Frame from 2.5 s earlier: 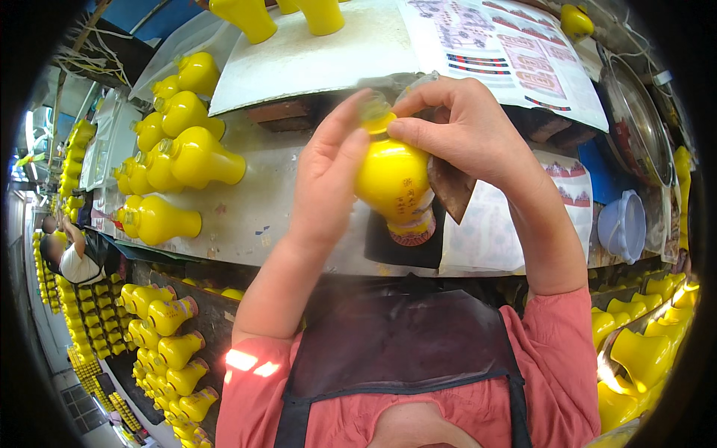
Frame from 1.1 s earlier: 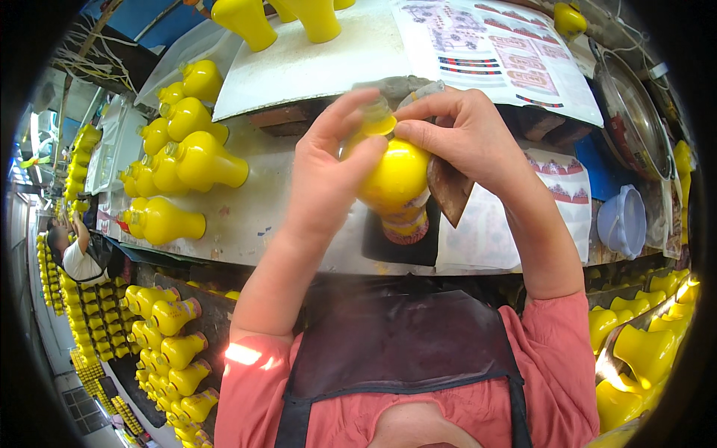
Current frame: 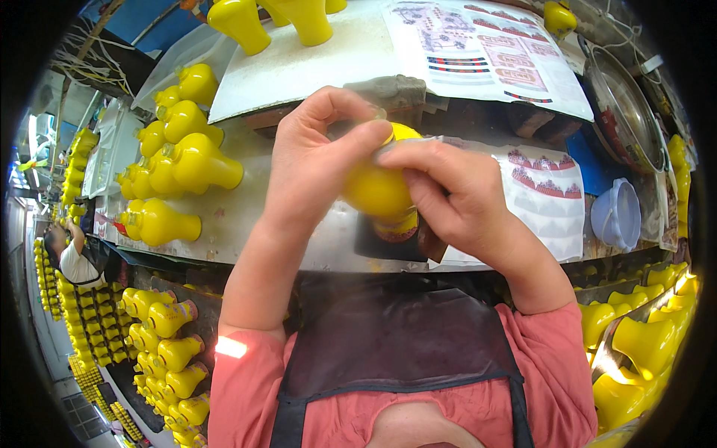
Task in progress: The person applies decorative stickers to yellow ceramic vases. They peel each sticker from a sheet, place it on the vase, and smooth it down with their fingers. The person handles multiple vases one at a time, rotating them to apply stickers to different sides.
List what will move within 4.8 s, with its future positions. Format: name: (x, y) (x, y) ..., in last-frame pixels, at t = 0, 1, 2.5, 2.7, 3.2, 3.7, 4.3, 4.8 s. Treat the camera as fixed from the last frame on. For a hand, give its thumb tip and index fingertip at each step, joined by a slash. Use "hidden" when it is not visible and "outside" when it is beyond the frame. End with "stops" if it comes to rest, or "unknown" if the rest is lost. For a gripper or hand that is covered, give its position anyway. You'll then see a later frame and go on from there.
yellow ceramic vase: (383, 185) (386, 182) (384, 185) (389, 189) (388, 192) (376, 209) (384, 216) (381, 219)
brown scraper: (432, 241) (444, 204) (437, 243) (450, 233) (442, 250) (419, 273) (436, 263) (439, 256)
left hand: (380, 127)/(372, 116) (363, 144)/(365, 97) (383, 128)/(376, 112) (387, 140)/(376, 125) (395, 150)/(385, 138) (375, 159)/(365, 139) (381, 168)/(366, 151) (368, 169)/(360, 153)
right hand: (415, 165)/(393, 152) (390, 143)/(396, 125) (417, 181)/(396, 154) (433, 170)/(417, 148) (428, 191)/(406, 172) (404, 209)/(382, 198) (417, 198)/(401, 178) (417, 186)/(403, 173)

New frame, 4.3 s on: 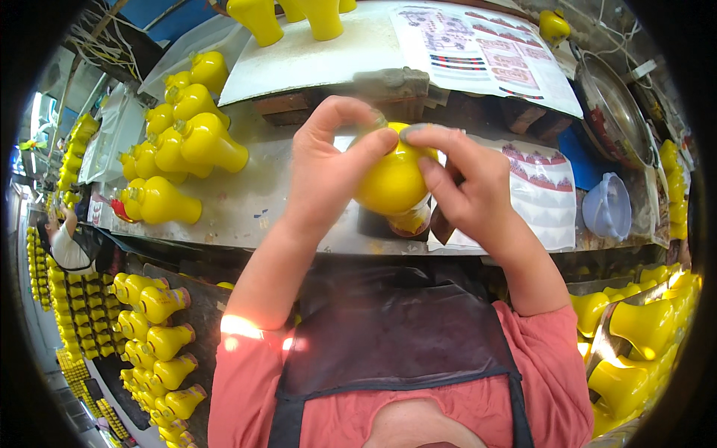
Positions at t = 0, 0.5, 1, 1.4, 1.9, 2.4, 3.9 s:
yellow ceramic vase: (394, 179) (393, 181) (393, 179) (389, 178) (434, 194) (251, 238) (184, 313)
brown scraper: (443, 224) (446, 217) (448, 205) (451, 206) (500, 154) (433, 222) (447, 222)
left hand: (392, 137)/(379, 121) (381, 136)/(375, 122) (379, 141)/(377, 127) (371, 141)/(373, 129) (425, 167)/(408, 161) (218, 243)/(212, 247) (210, 122)/(197, 112)
right hand: (425, 165)/(412, 144) (424, 152)/(413, 139) (422, 130)/(411, 120) (420, 136)/(408, 120) (426, 98)/(400, 94) (353, 162)/(333, 158) (402, 182)/(395, 190)

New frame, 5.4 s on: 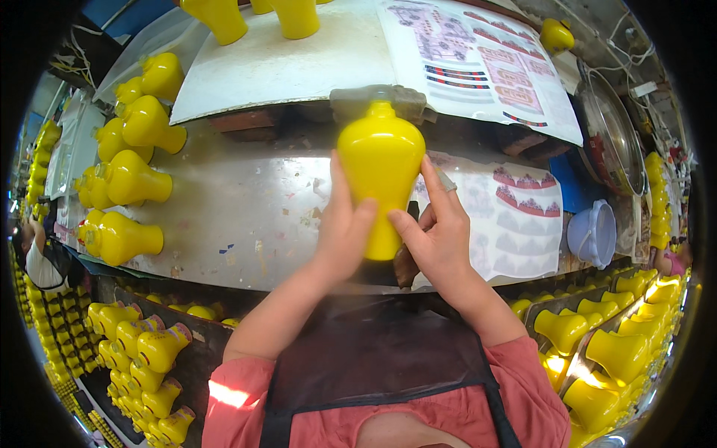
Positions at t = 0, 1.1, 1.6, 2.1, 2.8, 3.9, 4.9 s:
brown scraper: (406, 264) (489, 261) (486, 284) (481, 314) (458, 311) (436, 279) (413, 288)
curved pink patterned sticker: (527, 205) (527, 207) (519, 241) (508, 266) (387, 297) (391, 242) (382, 244)
left hand: (369, 200)/(334, 151) (375, 225)/(338, 171) (436, 277)/(452, 261) (470, 276)/(474, 258) (365, 268)/(356, 235) (372, 234)/(350, 193) (364, 229)/(349, 194)
right hand: (396, 216)/(425, 158) (505, 223)/(506, 205) (480, 276)/(494, 249) (490, 271)/(482, 261) (411, 290)/(406, 280) (410, 234)/(422, 185) (397, 236)/(416, 183)

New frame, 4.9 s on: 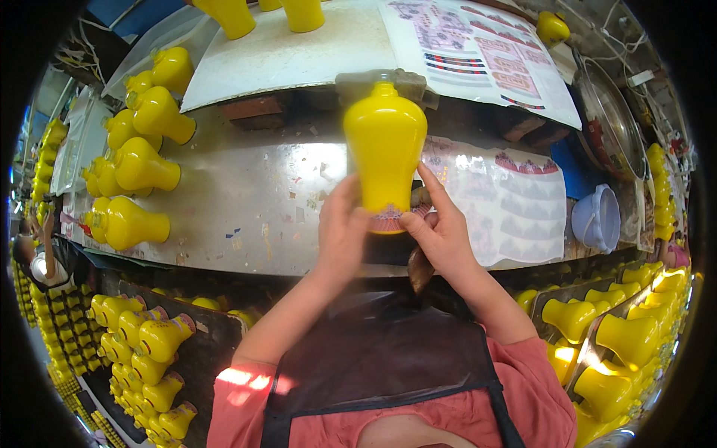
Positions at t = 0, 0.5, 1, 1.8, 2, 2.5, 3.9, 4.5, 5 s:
brown scraper: (420, 268) (423, 263) (423, 264) (425, 265) (425, 264) (424, 264) (426, 262) (407, 192) (389, 202)
left hand: (370, 209)/(355, 176) (371, 205)/(355, 170) (377, 205)/(358, 171) (379, 209)/(357, 173) (380, 210)/(357, 174) (378, 210)/(357, 173) (375, 209)/(356, 172) (388, 218)/(356, 172) (377, 218)/(360, 173)
right hand: (403, 215)/(420, 164) (409, 209)/(421, 160) (404, 208)/(421, 157) (403, 214)/(421, 161) (401, 215)/(420, 162) (401, 215)/(420, 161) (404, 211)/(421, 158) (420, 198)/(421, 175) (410, 212)/(389, 188)

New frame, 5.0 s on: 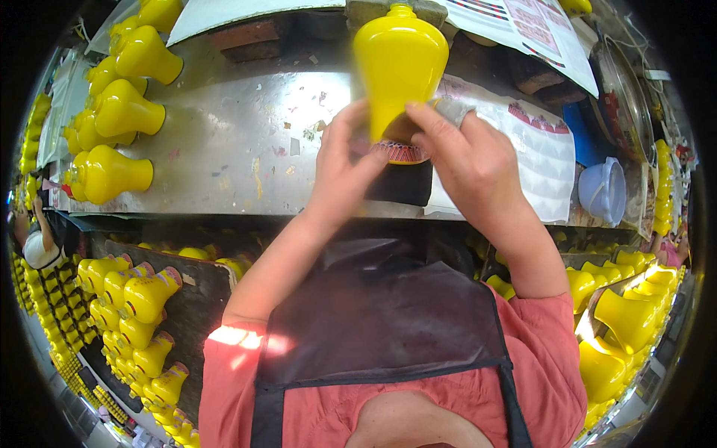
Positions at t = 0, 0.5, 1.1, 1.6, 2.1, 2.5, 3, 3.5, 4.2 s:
brown scraper: (403, 129) (399, 132) (431, 232) (426, 219) (418, 204) (416, 202) (419, 204) (428, 205) (454, 189)
left hand: (384, 151)/(365, 102) (374, 183)/(371, 141) (382, 182)/(370, 134) (376, 182)/(354, 128) (355, 170)/(321, 120) (392, 190)/(374, 135) (398, 180)/(370, 121) (395, 150)/(390, 98) (393, 148)/(376, 83)
right hand: (426, 143)/(406, 111) (423, 140)/(404, 103) (429, 183)/(436, 132) (417, 172)/(451, 104) (405, 159)/(438, 90) (406, 157)/(443, 92) (406, 149)/(444, 82) (400, 160)/(423, 83) (427, 139)/(432, 112)

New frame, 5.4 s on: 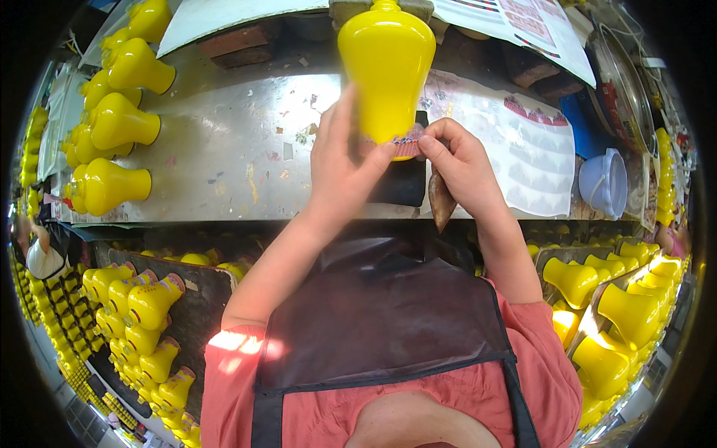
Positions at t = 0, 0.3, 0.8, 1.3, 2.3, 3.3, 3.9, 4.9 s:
brown scraper: (440, 199) (434, 198) (429, 203) (419, 193) (441, 210) (436, 204) (431, 204) (430, 203)
curved pink patterned sticker: (401, 146) (401, 146) (401, 141) (384, 143) (390, 152) (388, 148) (390, 151) (383, 148)
left hand: (390, 145)/(353, 86) (388, 146)/(354, 87) (397, 150)/(386, 86) (390, 153)/(373, 85) (370, 162)/(350, 101) (360, 132)/(346, 86) (370, 136)/(350, 85) (388, 154)/(351, 86)
right hand: (421, 140)/(421, 146) (417, 141)/(419, 147) (399, 145)/(409, 118) (389, 127)/(414, 98) (417, 145)/(415, 106) (408, 139)/(404, 106) (402, 137)/(406, 106) (402, 136)/(405, 105)

